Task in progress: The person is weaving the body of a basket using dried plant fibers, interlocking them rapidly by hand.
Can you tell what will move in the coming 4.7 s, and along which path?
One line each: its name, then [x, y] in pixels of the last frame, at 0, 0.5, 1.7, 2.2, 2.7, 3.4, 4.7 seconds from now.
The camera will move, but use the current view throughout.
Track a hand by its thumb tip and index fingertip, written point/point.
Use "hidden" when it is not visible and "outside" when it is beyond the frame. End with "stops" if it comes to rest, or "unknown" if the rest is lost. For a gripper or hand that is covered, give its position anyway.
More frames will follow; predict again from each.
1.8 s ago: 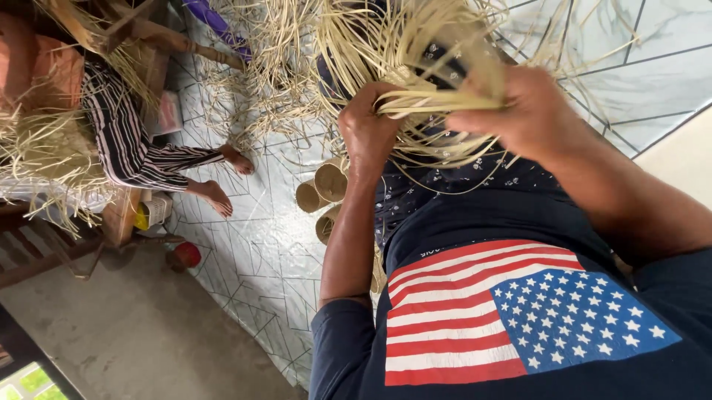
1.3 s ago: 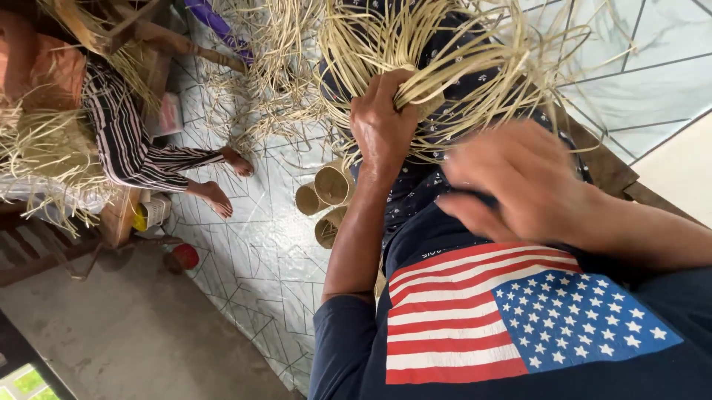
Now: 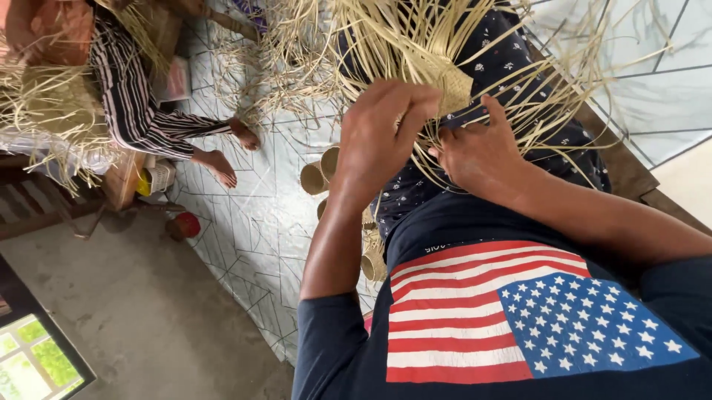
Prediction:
partly woven straw basket with long loose fibers: [434, 84] [414, 80] [465, 13] [434, 48] [403, 82] [367, 146] [377, 154]
left hand: [423, 105]/[424, 99] [376, 114]/[371, 106] [442, 15]/outside [408, 59]/[404, 41] [391, 112]/[379, 81] [320, 148]/[294, 140] [368, 154]/[373, 151]
right hand: [434, 145]/[450, 134] [433, 137]/[440, 126] [494, 14]/outside [456, 68]/[465, 14] [420, 100]/[423, 79] [377, 168]/[377, 168] [382, 151]/[369, 156]

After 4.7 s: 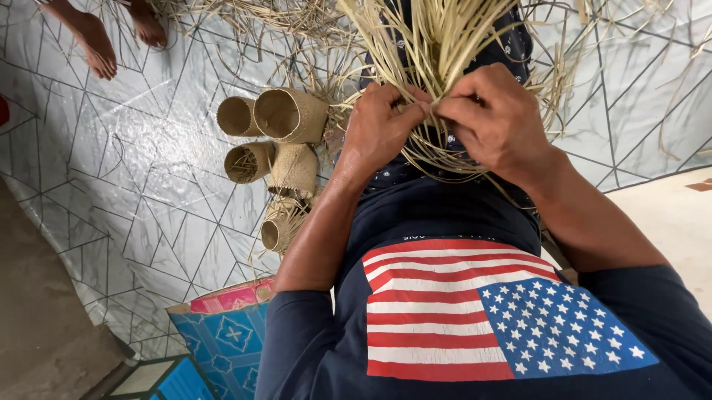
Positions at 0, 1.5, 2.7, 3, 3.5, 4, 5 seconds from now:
partly woven straw basket with long loose fibers: [437, 111] [460, 97] [457, 89] [455, 91] [464, 90] [460, 94] [457, 101]
left hand: [424, 108]/[423, 107] [457, 94]/[451, 92] [448, 97]/[432, 103] [445, 91]/[438, 98] [461, 95]/[453, 94] [457, 111]/[438, 104] [455, 91]/[442, 98]
right hand: [447, 109]/[438, 108] [467, 82]/[472, 74] [486, 91]/[492, 87] [477, 100]/[499, 106] [474, 90]/[477, 95] [465, 67]/[473, 74] [465, 139]/[480, 134]

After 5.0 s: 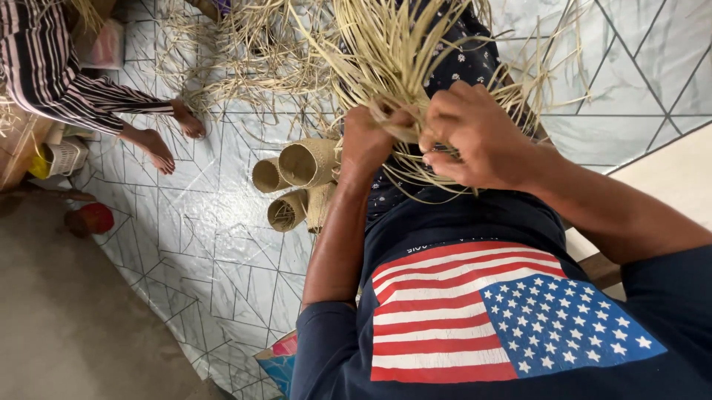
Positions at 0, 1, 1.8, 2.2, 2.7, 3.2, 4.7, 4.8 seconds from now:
partly woven straw basket with long loose fibers: [414, 120] [416, 115] [426, 121] [426, 119] [430, 121] [419, 145] [444, 111] [444, 101]
left hand: [413, 110]/[407, 118] [416, 117]/[414, 121] [434, 128]/[420, 115] [431, 129]/[428, 121] [435, 121]/[429, 114] [425, 148]/[415, 138] [457, 81]/[454, 83] [456, 76]/[450, 82]
right hand: [426, 152]/[438, 144] [474, 113]/[479, 111] [441, 125]/[449, 118] [454, 94]/[448, 110] [447, 98]/[468, 104] [463, 136]/[452, 127] [625, 128]/[632, 111] [457, 168]/[488, 104]

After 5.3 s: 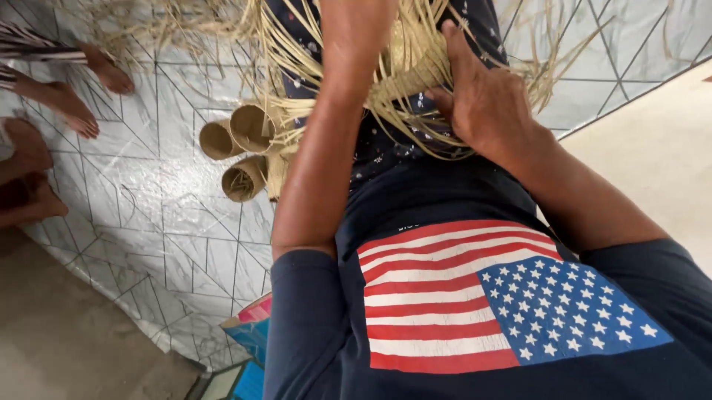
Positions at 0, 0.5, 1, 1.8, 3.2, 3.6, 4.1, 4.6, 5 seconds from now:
partly woven straw basket with long loose fibers: [414, 69] [415, 68] [399, 87] [388, 95] [425, 92] [420, 104] [418, 95] [413, 75] [406, 72]
left hand: outside outside [339, 103]/[316, 91] [407, 106]/[381, 113] [418, 96]/[411, 104] [409, 115]/[402, 113] [427, 88]/[414, 86] [406, 103]/[380, 78] [395, 109]/[393, 105]
right hand: [426, 91]/[459, 27] [426, 93]/[462, 38] [414, 121]/[435, 52] [414, 121]/[405, 113] [407, 153]/[405, 155] [376, 180]/[375, 181] [414, 117]/[431, 70] [415, 103]/[422, 69] [415, 103]/[418, 71]

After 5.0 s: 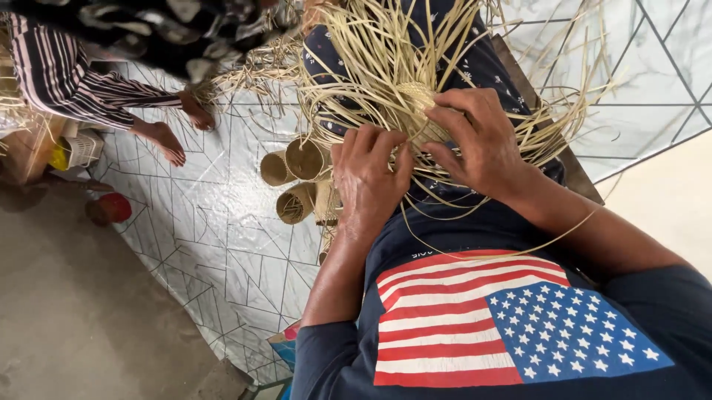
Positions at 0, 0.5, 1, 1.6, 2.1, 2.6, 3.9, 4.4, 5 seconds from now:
partly woven straw basket with long loose fibers: [414, 111] [421, 116] [427, 120] [418, 118] [418, 113] [406, 109] [436, 97] [433, 98] [410, 120]
left hand: [405, 143]/[403, 141] [399, 143]/[395, 145] [407, 154]/[405, 148] [381, 152]/[372, 141] [379, 144]/[384, 133] [381, 127]/[385, 124] [411, 127]/[411, 126] [411, 124]/[408, 124] [410, 127]/[404, 128]
right hand: [423, 139]/[424, 111] [416, 140]/[430, 105] [420, 143]/[430, 101] [420, 138]/[433, 99] [420, 130]/[434, 87] [387, 107]/[389, 109] outside/[583, 18] [430, 140]/[450, 142] [411, 140]/[408, 141]

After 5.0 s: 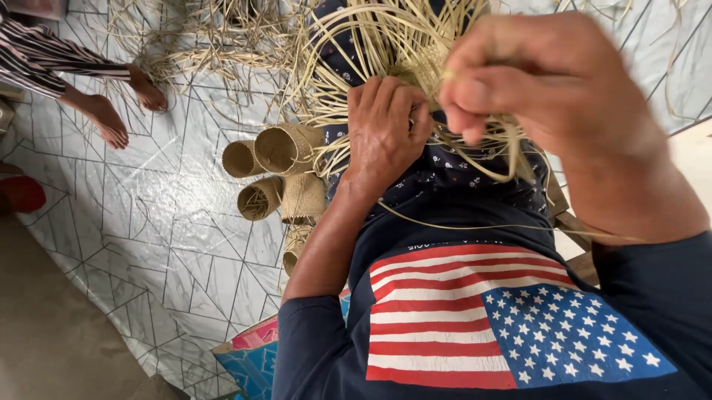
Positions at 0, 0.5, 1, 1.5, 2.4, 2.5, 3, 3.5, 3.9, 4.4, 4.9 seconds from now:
partly woven straw basket with long loose fibers: [439, 83] [440, 83] [441, 81] [444, 74] [438, 72] [435, 72] [439, 75] [455, 77] [437, 76] stops
left hand: [423, 100]/[419, 99] [429, 106]/[423, 108] [423, 106]/[418, 107] [424, 91]/[416, 94] [431, 90]/[428, 92] [436, 91]/[427, 92] [423, 97]/[418, 96] [421, 93]/[421, 96] [443, 103]/[432, 102] [429, 101]/[426, 103] [425, 105]/[425, 110]
right hand: [462, 90]/[452, 96] [443, 77]/[455, 84] [409, 68]/[436, 68] [427, 126]/[435, 122] [448, 93]/[467, 103] [447, 73]/[444, 81] [429, 74]/[437, 66] [453, 121]/[464, 135] [441, 133]/[452, 124] [438, 122]/[442, 129] [428, 127]/[438, 129]

